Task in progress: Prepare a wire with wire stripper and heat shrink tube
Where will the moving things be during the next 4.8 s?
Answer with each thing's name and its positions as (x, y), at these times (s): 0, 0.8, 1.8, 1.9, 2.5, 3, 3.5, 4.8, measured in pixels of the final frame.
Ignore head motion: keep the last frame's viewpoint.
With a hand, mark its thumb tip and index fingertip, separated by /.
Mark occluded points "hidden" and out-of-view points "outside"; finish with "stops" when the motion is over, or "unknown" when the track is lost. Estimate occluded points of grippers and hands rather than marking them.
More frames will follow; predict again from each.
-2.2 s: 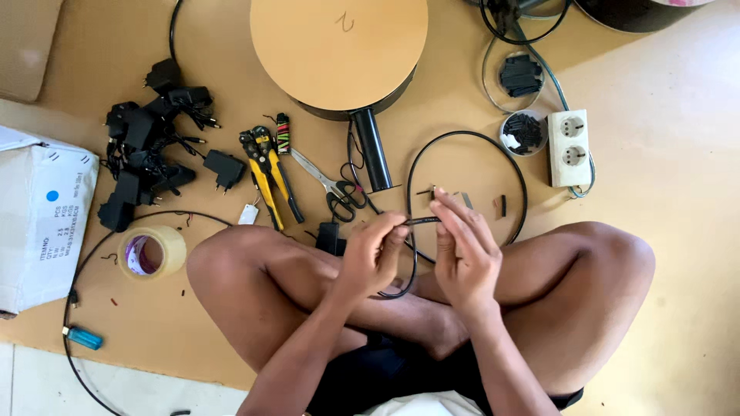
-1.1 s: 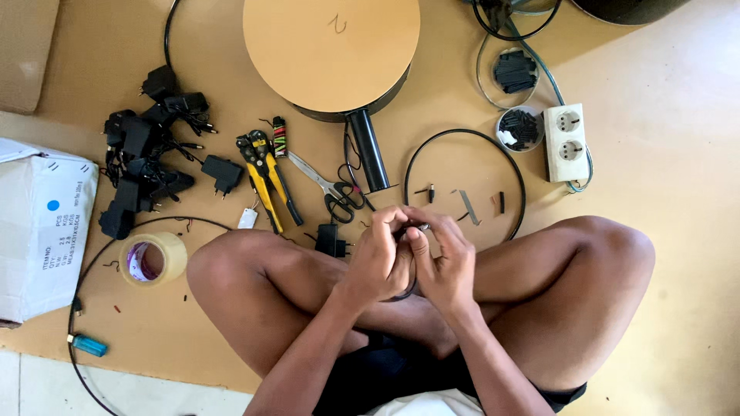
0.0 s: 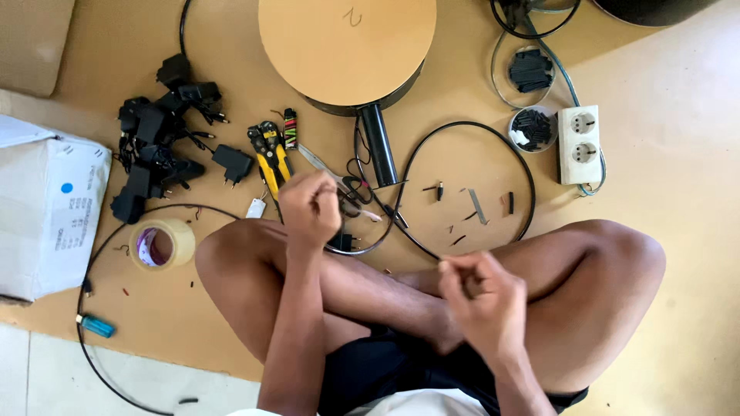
yellow and black wire stripper: (273, 162) (273, 162) (259, 163) (258, 162) (292, 163) (447, 180) (476, 175) (523, 202)
black cable: (387, 231) (389, 228) (328, 213) (322, 210) (324, 191) (423, 246) (437, 244) (433, 243)
short black cable sheath piece: (468, 277) hidden (481, 219) stops
left hand: (331, 193)/(332, 208) (392, 194)/(392, 190) (324, 195)/(329, 187) (320, 192)/(324, 185) (338, 188)/(327, 187) (440, 208)/(418, 207) (447, 204)/(427, 208) (435, 203)/(449, 194)
right hand: (446, 265)/(443, 267) (466, 216)/(464, 206) (285, 196)/(308, 175) (285, 193)/(308, 175) (334, 201)/(348, 197) (450, 216)/(453, 222) (457, 206)/(463, 220) (462, 222)/(483, 194)

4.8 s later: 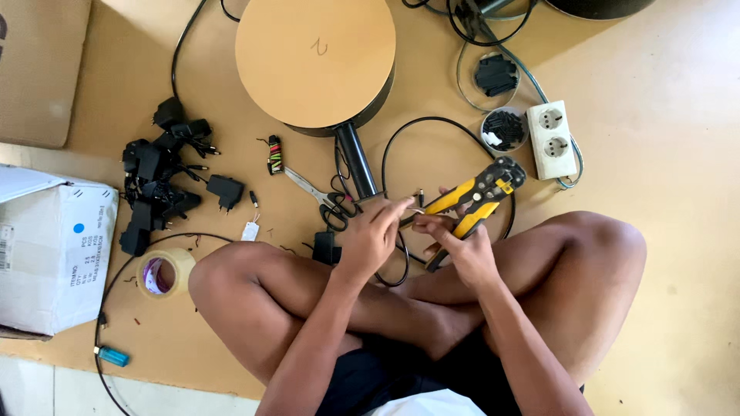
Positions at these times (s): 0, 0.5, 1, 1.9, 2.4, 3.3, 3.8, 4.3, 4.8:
yellow and black wire stripper: (476, 200) (499, 202) (477, 202) (401, 238) (406, 239) (409, 240) stops
black cable: (405, 247) (409, 249) (392, 239) (379, 238) (382, 240) (385, 241) stops
left hand: (400, 209)/(412, 199) (421, 223)/(424, 220) (404, 215)/(405, 213) (383, 205)/(384, 201) (381, 208)/(388, 200) (387, 210)/(393, 203) stops
right hand: (429, 225)/(452, 196) (432, 215)/(441, 214) (425, 226)/(430, 209) (411, 292)/(387, 291) (415, 285)/(395, 288) (406, 283)/(397, 284) (410, 270)/(414, 268) (408, 274)/(402, 278) (415, 270)/(418, 271)

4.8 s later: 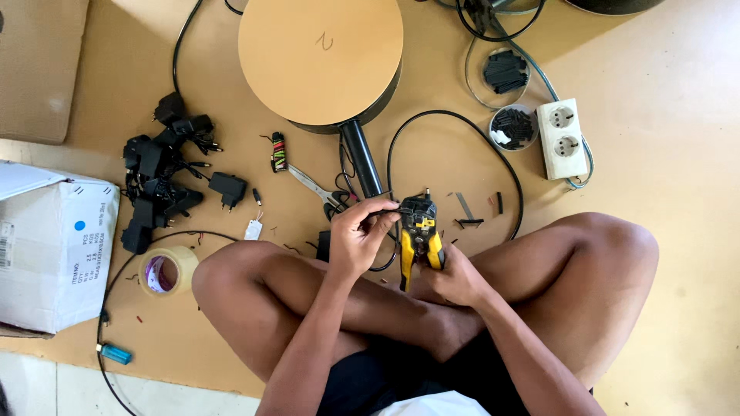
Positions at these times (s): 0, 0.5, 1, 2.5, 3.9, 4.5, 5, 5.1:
yellow and black wire stripper: (420, 239) (419, 240) (430, 238) (469, 171) stops
black cable: (395, 244) (397, 245) (400, 245) (408, 255) stops
left hand: (398, 210)/(398, 205) (396, 209)/(393, 201) (395, 210)/(391, 201) (387, 206)/(389, 203) (412, 214)/(413, 213) (422, 213)/(423, 225) stops
right hand: (420, 270)/(423, 272) (400, 268)/(405, 270) (407, 254)/(414, 271) (470, 178)/(485, 161) (419, 219)/(423, 217) (438, 211)/(441, 234) (432, 212)/(431, 210) (431, 211)/(430, 214)

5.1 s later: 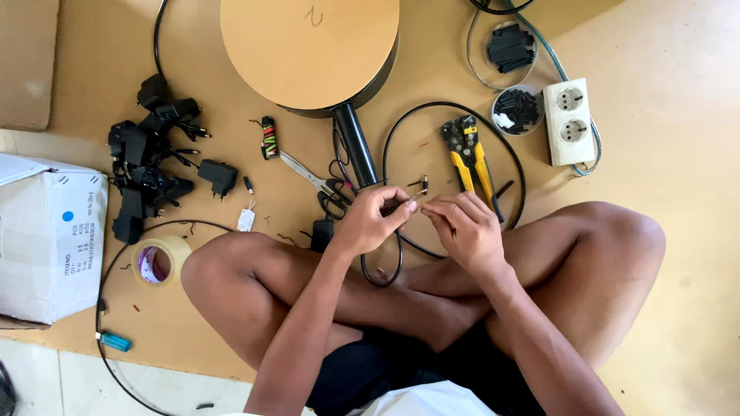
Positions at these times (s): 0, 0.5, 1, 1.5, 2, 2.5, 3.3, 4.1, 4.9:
right hand: (426, 204)/(424, 207) (432, 206)/(436, 219) (426, 211)/(427, 204) (427, 209)/(432, 221) (444, 208)/(438, 203) (428, 207)/(430, 212) (427, 207)/(426, 205) (447, 202)/(443, 201) (428, 209)/(428, 213)

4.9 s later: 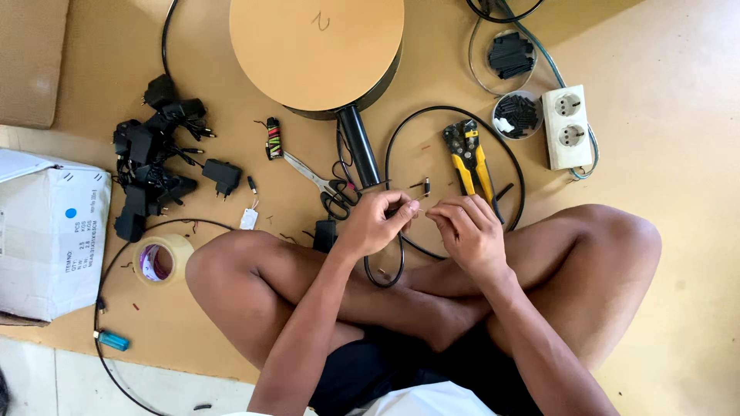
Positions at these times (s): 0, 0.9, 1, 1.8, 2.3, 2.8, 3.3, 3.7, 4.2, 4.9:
left hand: (414, 204)/(415, 225) (417, 207)/(419, 226) (417, 207)/(419, 224) (413, 208)/(416, 225) (415, 208)/(418, 225) (417, 211)/(417, 230) (416, 208)/(417, 225) (415, 203)/(420, 222) (422, 213)/(424, 235) (424, 219)/(429, 239)
right hand: (432, 208)/(431, 212) (440, 209)/(437, 225) (441, 205)/(438, 231) (429, 211)/(432, 216) (429, 215)/(432, 213) (433, 213)/(443, 228) (430, 215)/(430, 210) (430, 213)/(434, 216) (434, 216)/(438, 179) (428, 213)/(446, 209)

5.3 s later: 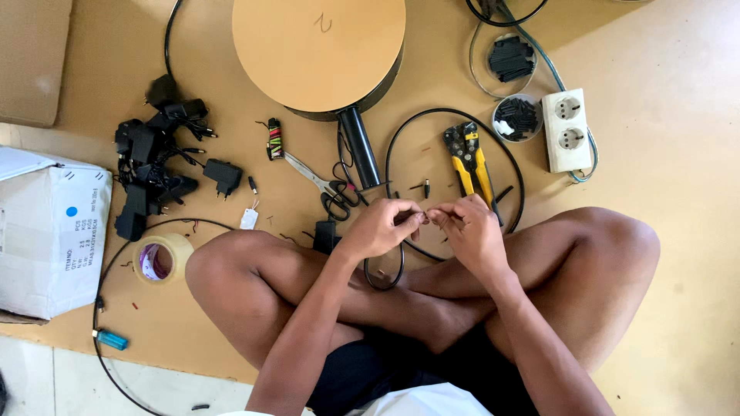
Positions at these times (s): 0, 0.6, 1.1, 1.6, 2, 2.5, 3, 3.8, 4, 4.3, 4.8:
right hand: (430, 212)/(432, 210) (435, 208)/(449, 231) (429, 212)/(429, 210) (430, 209)/(436, 216) (424, 210)/(431, 207) (434, 209)/(442, 226) (429, 210)/(428, 212) (438, 209)/(440, 237) (436, 214)/(436, 211) (429, 211)/(429, 211) (436, 210)/(442, 226)

